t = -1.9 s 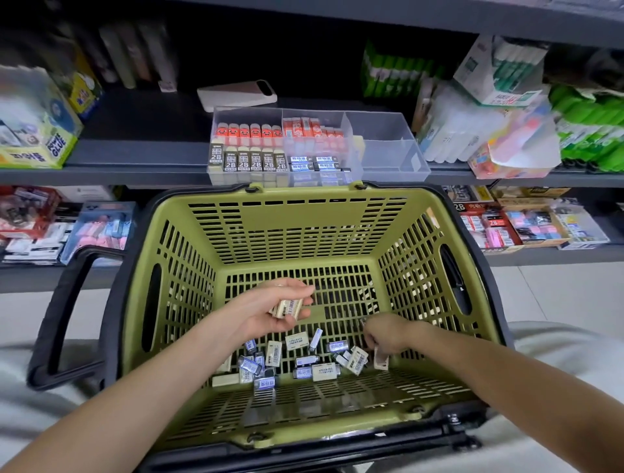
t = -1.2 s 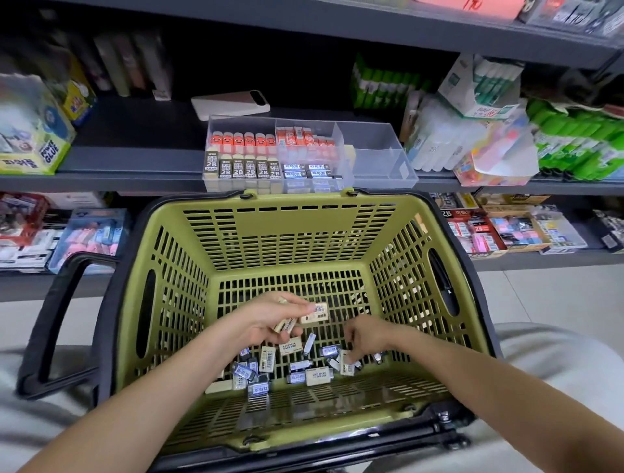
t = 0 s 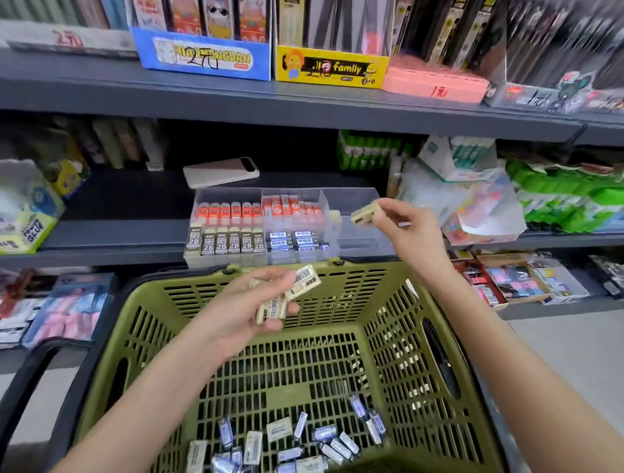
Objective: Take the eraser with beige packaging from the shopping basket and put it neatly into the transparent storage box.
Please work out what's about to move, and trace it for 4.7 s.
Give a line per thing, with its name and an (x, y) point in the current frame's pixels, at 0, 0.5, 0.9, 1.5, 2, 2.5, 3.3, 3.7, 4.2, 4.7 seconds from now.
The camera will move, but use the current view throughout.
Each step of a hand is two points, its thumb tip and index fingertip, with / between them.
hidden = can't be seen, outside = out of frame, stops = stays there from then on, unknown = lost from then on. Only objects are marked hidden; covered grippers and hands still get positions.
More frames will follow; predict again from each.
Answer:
beige eraser: (303, 281) (299, 212) (309, 202) (341, 186) (332, 209) hidden hidden hidden hidden hidden
beige eraser: (366, 214) (336, 210) hidden hidden hidden hidden hidden hidden hidden hidden
bunch of beige erasers: (272, 309) (276, 239) (288, 227) (285, 210) (285, 212) (300, 212) (295, 217) (302, 211) (287, 220) (300, 215)
left hand: (295, 284)/(300, 281) (294, 208)/(293, 212) (308, 198)/(308, 204) (293, 176)/(304, 198) (290, 173)/(303, 200) (309, 193)/(319, 199) (310, 204)/(309, 207) (317, 203)/(315, 200) (292, 192)/(307, 205) (307, 207)/(306, 201)
right hand: (374, 214)/(368, 207) (337, 204)/(329, 205) (316, 189)/(310, 198) (348, 179)/(340, 175) (338, 201)/(324, 199) (307, 214)/(303, 197) (348, 206)/(341, 212) (335, 184)/(331, 200) (363, 193)/(363, 189) (352, 200)/(344, 208)

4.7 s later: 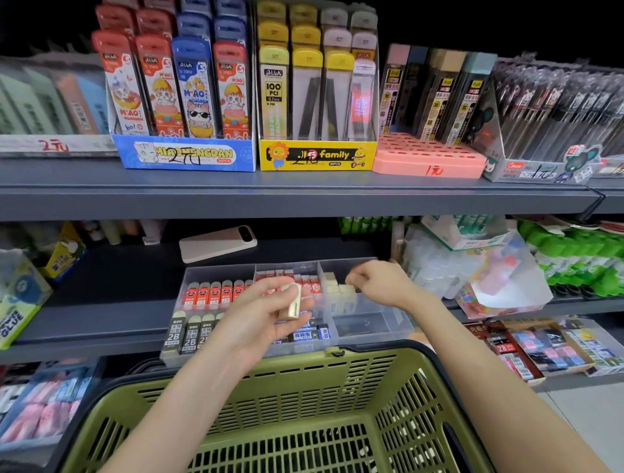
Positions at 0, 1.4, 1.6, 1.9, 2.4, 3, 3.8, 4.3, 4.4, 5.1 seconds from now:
left hand: (299, 292)/(298, 284) (298, 343)/(292, 326) (279, 350)/(276, 334) (191, 435)/(198, 423) outside outside outside outside/(205, 461) (171, 472)/(159, 452) outside/(137, 461)
right hand: (352, 273)/(344, 280) (353, 269)/(344, 262) (340, 309)/(335, 308) outside outside outside outside outside outside outside

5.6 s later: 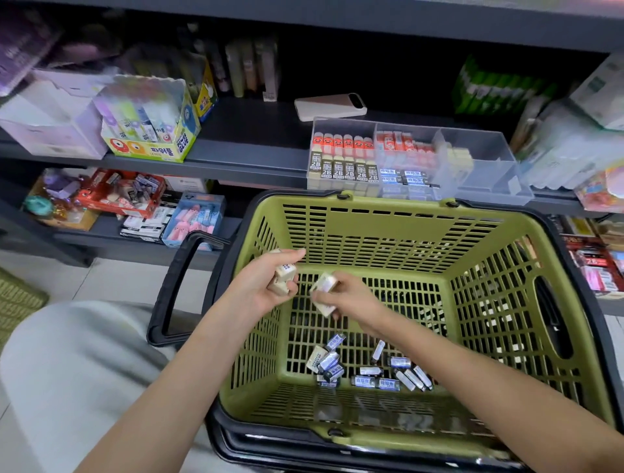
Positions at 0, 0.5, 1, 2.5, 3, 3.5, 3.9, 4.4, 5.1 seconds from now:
beige eraser: (326, 284) (310, 246) (295, 248) (385, 193) (428, 120) (439, 126) (446, 138) (491, 150) hidden
beige eraser: (324, 306) (318, 283) hidden hidden hidden hidden hidden hidden hidden
beige eraser: (316, 359) (316, 359) (316, 359) (522, 150) (477, 130) hidden hidden hidden hidden
left hand: (310, 256)/(301, 257) (296, 222)/(331, 247) (300, 241)/(317, 250) (380, 180)/(397, 194) (427, 114)/(441, 123) (438, 118)/(454, 129) (454, 127)/(461, 135) (437, 134)/(445, 144) (438, 133)/(446, 144)
right hand: (310, 299)/(314, 290) (305, 251)/(309, 258) (305, 228)/(298, 237) (509, 161)/(502, 165) (465, 141)/(459, 136) (464, 108)/(454, 113) (446, 152)/(448, 133) (495, 142)/(501, 147) (474, 121)/(464, 132)

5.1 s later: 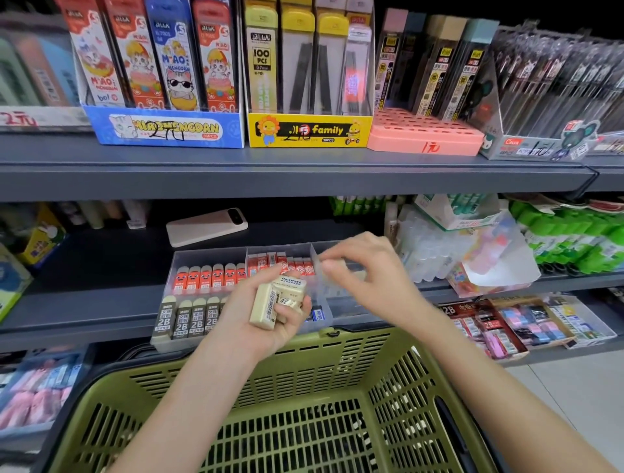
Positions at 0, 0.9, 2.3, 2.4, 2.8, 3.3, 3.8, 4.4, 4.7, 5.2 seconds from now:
left hand: (292, 271)/(304, 280) (277, 267)/(290, 277) (298, 273)/(305, 273) (294, 265)/(305, 271) (302, 256)/(321, 271) (293, 272)/(304, 272) (292, 272)/(297, 273) (292, 268)/(296, 265) (310, 278)/(309, 268) (324, 273)/(327, 268)
right hand: (320, 260)/(319, 264) (357, 249)/(357, 240) (348, 251)/(341, 251) (357, 248)/(343, 248) (320, 261)/(313, 267) (372, 236)/(374, 230) (354, 242)/(355, 242) (353, 245)/(351, 248) (352, 244)/(339, 239) (379, 241)/(380, 227)

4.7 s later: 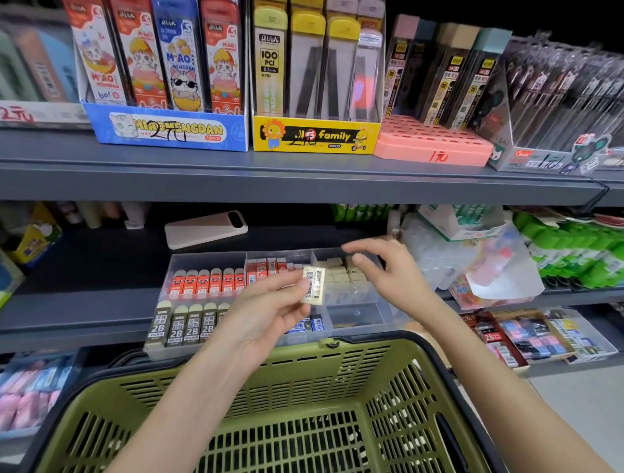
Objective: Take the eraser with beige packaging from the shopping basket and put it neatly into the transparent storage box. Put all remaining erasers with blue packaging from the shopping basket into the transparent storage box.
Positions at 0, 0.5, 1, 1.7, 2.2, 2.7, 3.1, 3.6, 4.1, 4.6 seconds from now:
left hand: (311, 287)/(310, 277) (326, 282)/(329, 277) (286, 302)/(295, 304) (278, 310)/(285, 312) (276, 307)/(283, 307) (221, 415)/(230, 407) outside outside outside (265, 434)/(289, 456)
right hand: (355, 253)/(341, 246) (383, 250)/(384, 236) (374, 266)/(365, 275) (354, 254)/(361, 256) (355, 252)/(359, 261) (301, 460)/(302, 450) outside outside outside (274, 466)/(288, 446)

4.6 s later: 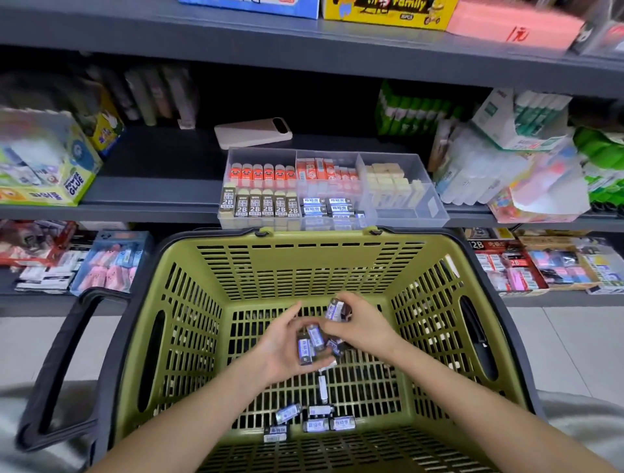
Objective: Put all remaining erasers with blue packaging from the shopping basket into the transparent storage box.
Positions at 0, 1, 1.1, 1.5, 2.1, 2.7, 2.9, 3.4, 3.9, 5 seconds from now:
bunch of blue erasers: (312, 344) (295, 251) (287, 234) (254, 175) (267, 163) (276, 167) (269, 166) (253, 161) (277, 173) (260, 172)
blue eraser: hidden (346, 253) (345, 231) (325, 206) hidden hidden hidden hidden hidden hidden
blue eraser: hidden (312, 254) (301, 239) (267, 191) (278, 181) (293, 184) (317, 157) (315, 201) (311, 185) (311, 185)
blue eraser: hidden hidden hidden (252, 172) (263, 162) (278, 164) (270, 164) (252, 156) (290, 174) (323, 192)
left hand: (310, 304)/(328, 323) (297, 217)/(321, 238) (288, 203)/(314, 223) (254, 154)/(283, 173) (265, 146)/(297, 159) (280, 149)/(306, 159) (271, 148)/(302, 157) (253, 142)/(286, 152) (300, 158)/(317, 189) (277, 165)/(298, 174)
right hand: (318, 324)/(328, 314) (339, 264)/(342, 250) (351, 229)/(348, 219) (315, 204)/(319, 207) (312, 177)/(317, 192) (284, 195)/(297, 175) (317, 158)/(322, 141) (312, 202)/(316, 198) (303, 152)/(289, 145) (331, 191)/(334, 182)

